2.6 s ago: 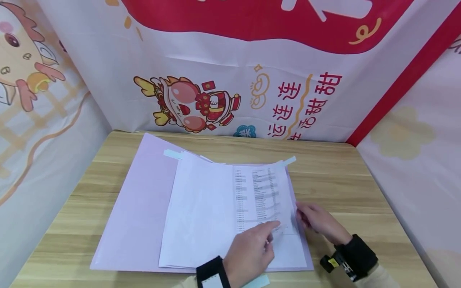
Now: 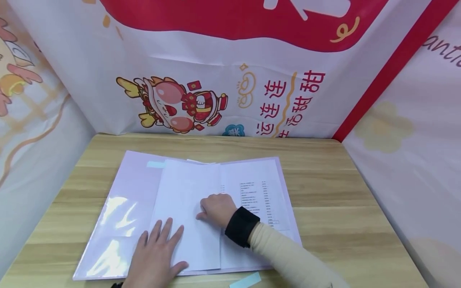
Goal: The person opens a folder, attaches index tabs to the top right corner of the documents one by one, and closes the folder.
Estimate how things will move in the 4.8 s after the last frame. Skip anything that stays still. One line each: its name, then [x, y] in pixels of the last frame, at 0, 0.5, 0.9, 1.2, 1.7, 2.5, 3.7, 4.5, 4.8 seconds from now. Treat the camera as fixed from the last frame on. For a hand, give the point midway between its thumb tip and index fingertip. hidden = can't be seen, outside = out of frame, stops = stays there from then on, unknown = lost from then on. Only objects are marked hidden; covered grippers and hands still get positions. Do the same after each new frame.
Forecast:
left hand: [182, 245] [181, 247] [179, 249] [179, 249] [178, 246] [197, 231] [222, 243] unknown
right hand: [199, 214] [197, 215] [197, 215] [197, 215] [198, 214] [228, 218] [247, 286] stops

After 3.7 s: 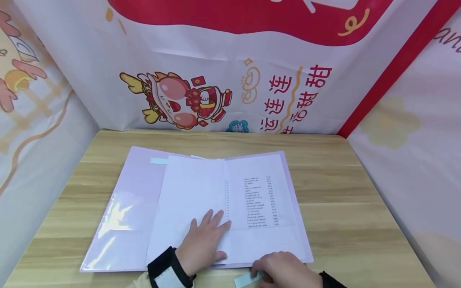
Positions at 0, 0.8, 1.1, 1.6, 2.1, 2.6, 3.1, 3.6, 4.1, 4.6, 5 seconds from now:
pad of light blue index tabs: [248, 278] [249, 279] [249, 280] [251, 282] [263, 251] [260, 231] [258, 229] [256, 228] [254, 226] [249, 229] [249, 228]
right hand: [252, 282] [252, 279] [255, 280] [253, 285] [267, 253] [265, 234] [262, 231] [261, 229] [259, 223] [256, 228] [256, 231]

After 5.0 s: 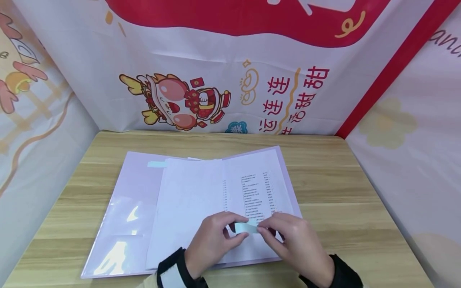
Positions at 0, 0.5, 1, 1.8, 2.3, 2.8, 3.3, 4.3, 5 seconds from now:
pad of light blue index tabs: [247, 228] [249, 229] [250, 230] [244, 266] [241, 279] [240, 283] [235, 282] stops
single light blue index tab: hidden [254, 230] [258, 231] [272, 219] [271, 218] [271, 213] [278, 198] [279, 157] [279, 168]
left hand: [246, 228] [241, 227] [238, 228] [242, 264] [240, 282] outside [241, 276] [263, 180] [265, 180]
right hand: [254, 231] [263, 234] [268, 234] [282, 220] [279, 219] [277, 211] [284, 197] [285, 157] [283, 167]

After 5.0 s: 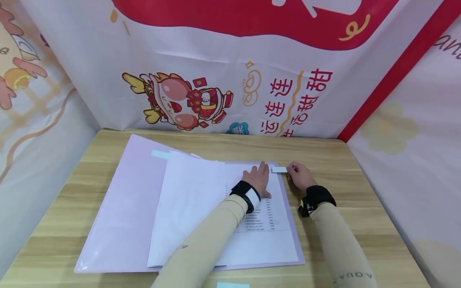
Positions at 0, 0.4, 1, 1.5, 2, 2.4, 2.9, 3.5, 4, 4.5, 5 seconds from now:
right hand: [284, 169] [283, 168] [282, 169] [282, 169] [283, 169] [281, 169] [273, 170] stops

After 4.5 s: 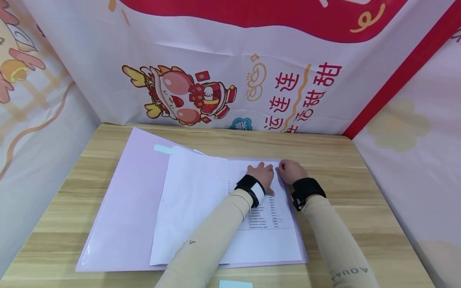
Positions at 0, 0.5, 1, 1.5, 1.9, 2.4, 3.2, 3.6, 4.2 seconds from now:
single light blue index tab: [276, 167] [277, 167] [277, 167] [278, 168] [279, 168] [283, 167] [306, 150] stops
left hand: [270, 183] [269, 184] [269, 185] [269, 185] [266, 184] [260, 178] [194, 177] [164, 202] [136, 235]
right hand: [276, 169] [279, 167] [278, 169] [281, 170] [282, 170] [286, 166] [275, 188] [254, 227] [175, 264]

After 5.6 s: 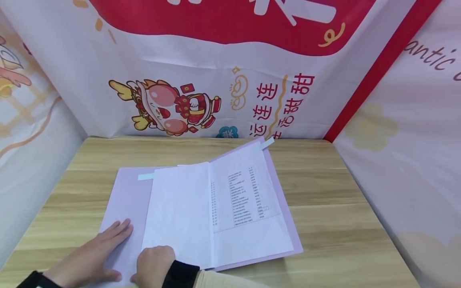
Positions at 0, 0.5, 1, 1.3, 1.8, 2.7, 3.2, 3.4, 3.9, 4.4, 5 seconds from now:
white printed document pages: [179, 218] [179, 217] [179, 217] [179, 216] [180, 209] [237, 203] [242, 211] stops
left hand: [125, 251] [124, 252] [124, 252] [124, 251] [126, 252] [123, 252] [123, 251] [124, 250] [121, 251] [122, 251] [113, 246]

